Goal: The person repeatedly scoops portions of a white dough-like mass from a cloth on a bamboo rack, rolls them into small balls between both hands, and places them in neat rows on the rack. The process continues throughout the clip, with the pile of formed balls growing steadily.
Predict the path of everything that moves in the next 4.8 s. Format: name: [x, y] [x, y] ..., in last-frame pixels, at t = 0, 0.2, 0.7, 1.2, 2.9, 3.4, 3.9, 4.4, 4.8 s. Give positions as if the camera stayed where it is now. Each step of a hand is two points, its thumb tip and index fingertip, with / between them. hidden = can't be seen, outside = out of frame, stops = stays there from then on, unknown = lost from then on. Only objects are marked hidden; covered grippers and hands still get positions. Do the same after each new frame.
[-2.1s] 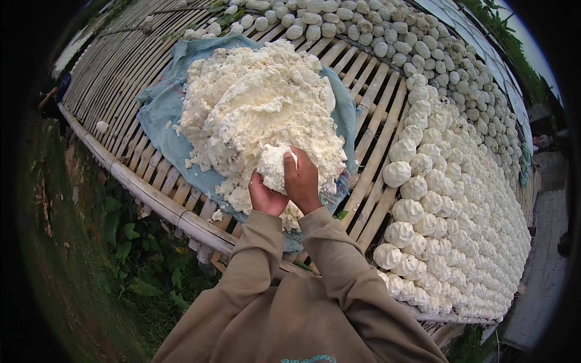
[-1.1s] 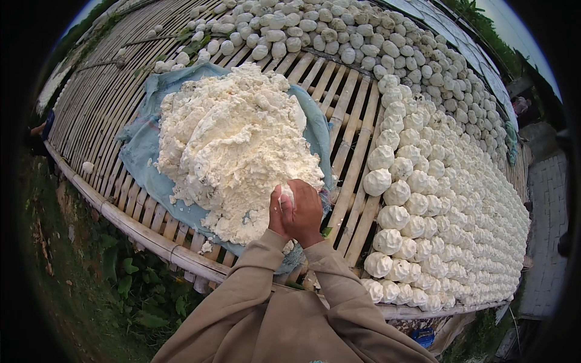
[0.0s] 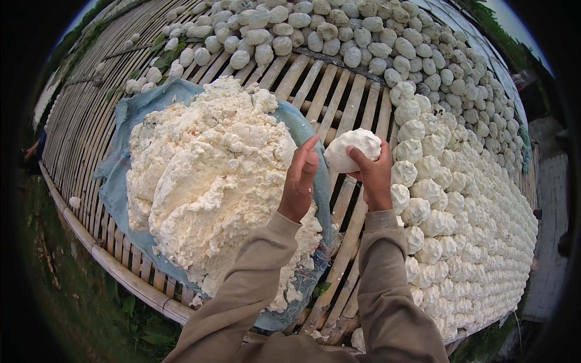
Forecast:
white dough ball: [352, 151] [384, 100] [383, 85] stops
white dough ball: hidden hidden hidden [264, 171] [251, 259] [258, 245] [333, 203] [395, 104] [388, 103]
left hand: [305, 163]/[313, 143] [311, 188]/[298, 163] [300, 181]/[293, 162] [252, 166]/[253, 159] [223, 246]/[256, 230] [234, 239]/[267, 217] [287, 198]/[308, 177] [279, 220]/[269, 203] [262, 181]/[248, 160]
right hand: [349, 151]/[367, 136] [376, 96]/[399, 90] [310, 92]/[315, 79] [259, 164]/[257, 156] [247, 258]/[250, 236] [262, 248]/[267, 222] [325, 209]/[347, 182] [388, 97]/[406, 90] [265, 147]/[264, 139]

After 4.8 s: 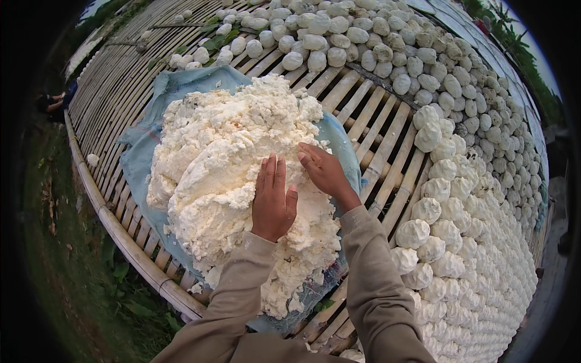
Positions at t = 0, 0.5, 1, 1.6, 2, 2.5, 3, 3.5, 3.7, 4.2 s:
white dough ball: hidden [283, 223] [257, 249] [292, 274] [295, 270] [302, 264] [373, 236] [429, 157] stops
left hand: [295, 189]/[285, 164] [273, 217]/[277, 205] [236, 226]/[261, 216] [269, 240]/[302, 234] [275, 238]/[311, 235] [284, 240]/[319, 238] [343, 215]/[358, 209] [286, 245]/[279, 227] [285, 260]/[271, 236] [304, 193]/[299, 194]
right hand: [304, 155]/[303, 147] [282, 209]/[283, 203] [265, 234]/[279, 216] [324, 271]/[332, 249] [308, 277]/[319, 252] [315, 268]/[327, 245] [364, 235]/[385, 217] [418, 153]/[439, 150] [331, 236]/[352, 194] [281, 228]/[302, 195]

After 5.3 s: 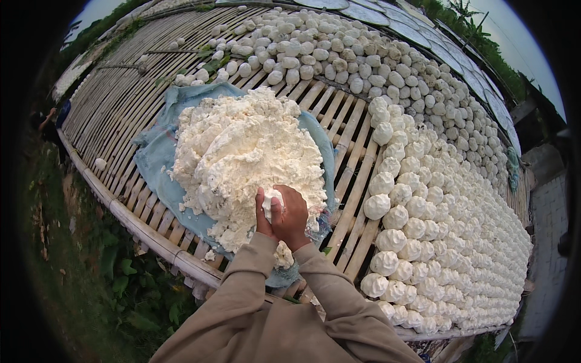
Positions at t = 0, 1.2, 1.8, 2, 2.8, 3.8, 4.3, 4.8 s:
white dough ball: [272, 202] [327, 195] [382, 146] stops
white dough ball: hidden hidden hidden hidden [269, 194] [284, 205] [294, 205] [313, 203]
left hand: [246, 197]/[272, 191] [303, 180]/[322, 182] [283, 189]/[283, 183] [261, 176]/[249, 162] [255, 179]/[269, 177] [262, 191]/[285, 191] [274, 189]/[299, 186] [290, 195]/[310, 193]
right hand: [276, 193]/[281, 181] [315, 199]/[335, 184] [375, 144]/[392, 140] [332, 137]/[341, 127] [279, 180]/[279, 180] [286, 192]/[290, 184] [301, 189]/[309, 175] [316, 187]/[325, 176]

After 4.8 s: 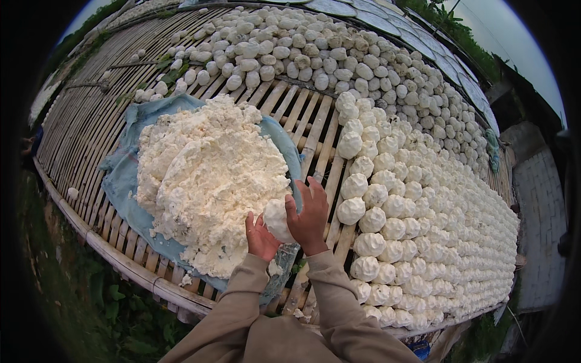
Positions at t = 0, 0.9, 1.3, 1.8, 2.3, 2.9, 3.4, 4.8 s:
white dough ball: [281, 220] [344, 163] stops
white dough ball: hidden hidden [251, 209] [239, 207] [246, 237] [263, 217] [273, 211] [337, 181]
left hand: [257, 210]/[278, 205] [244, 234]/[232, 221] [260, 203]/[247, 198] [217, 200]/[237, 194] [224, 224]/[245, 217] [243, 212]/[265, 207] [260, 205]/[279, 202] [236, 207]/[246, 202]
right hand: [281, 202]/[290, 188] [297, 201]/[307, 169] [247, 220]/[252, 201] [242, 191]/[248, 181] [246, 217]/[251, 206] [264, 212]/[271, 199] [277, 206]/[284, 193] [248, 213]/[253, 203]

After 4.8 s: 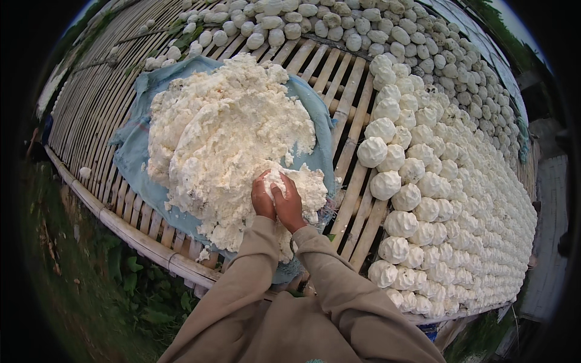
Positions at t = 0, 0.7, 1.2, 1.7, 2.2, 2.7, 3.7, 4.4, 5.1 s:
white dough ball: [275, 183] [238, 212] [248, 232] [269, 240] [312, 234] [345, 221] [369, 176] stops
white dough ball: hidden hidden hidden hidden hidden hidden hidden [258, 199] [255, 253]
left hand: [259, 176]/[270, 169] [214, 203]/[239, 190] [225, 222]/[250, 206] [245, 229]/[271, 212] [289, 221]/[318, 211] [323, 207]/[345, 201] [267, 217]/[249, 200] [249, 176]/[262, 178] [236, 223]/[264, 210]
right hand: [272, 182]/[279, 171] [238, 206]/[244, 188] [244, 231]/[251, 211] [269, 251]/[275, 229] [320, 240]/[332, 219] [357, 211]/[366, 197] [282, 235]/[287, 205] [258, 211]/[266, 185] [280, 221]/[285, 204]

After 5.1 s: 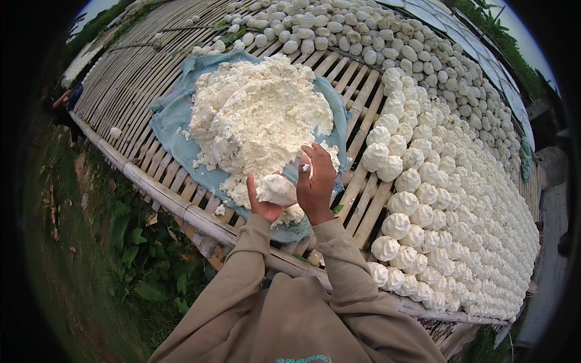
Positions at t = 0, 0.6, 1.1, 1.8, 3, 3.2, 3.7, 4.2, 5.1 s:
white dough ball: [276, 190] [317, 195] [338, 202] [388, 185] stops
white dough ball: hidden hidden hidden hidden [269, 174] [271, 184] [301, 193] [316, 196] [373, 180]
left hand: [260, 175]/[285, 169] [300, 176]/[315, 181] [323, 182]/[339, 187] [277, 161]/[273, 151] [249, 164]/[269, 157] [256, 173]/[275, 165] [281, 177]/[299, 175] [298, 179]/[319, 176] [317, 157]/[326, 158]
right hand: [302, 163]/[306, 155] [320, 187]/[330, 170] [350, 189]/[362, 177] [377, 189]/[397, 176] [271, 154]/[276, 142] [289, 161]/[295, 148] [313, 185]/[319, 172] [320, 192]/[327, 174] [365, 177]/[385, 167]

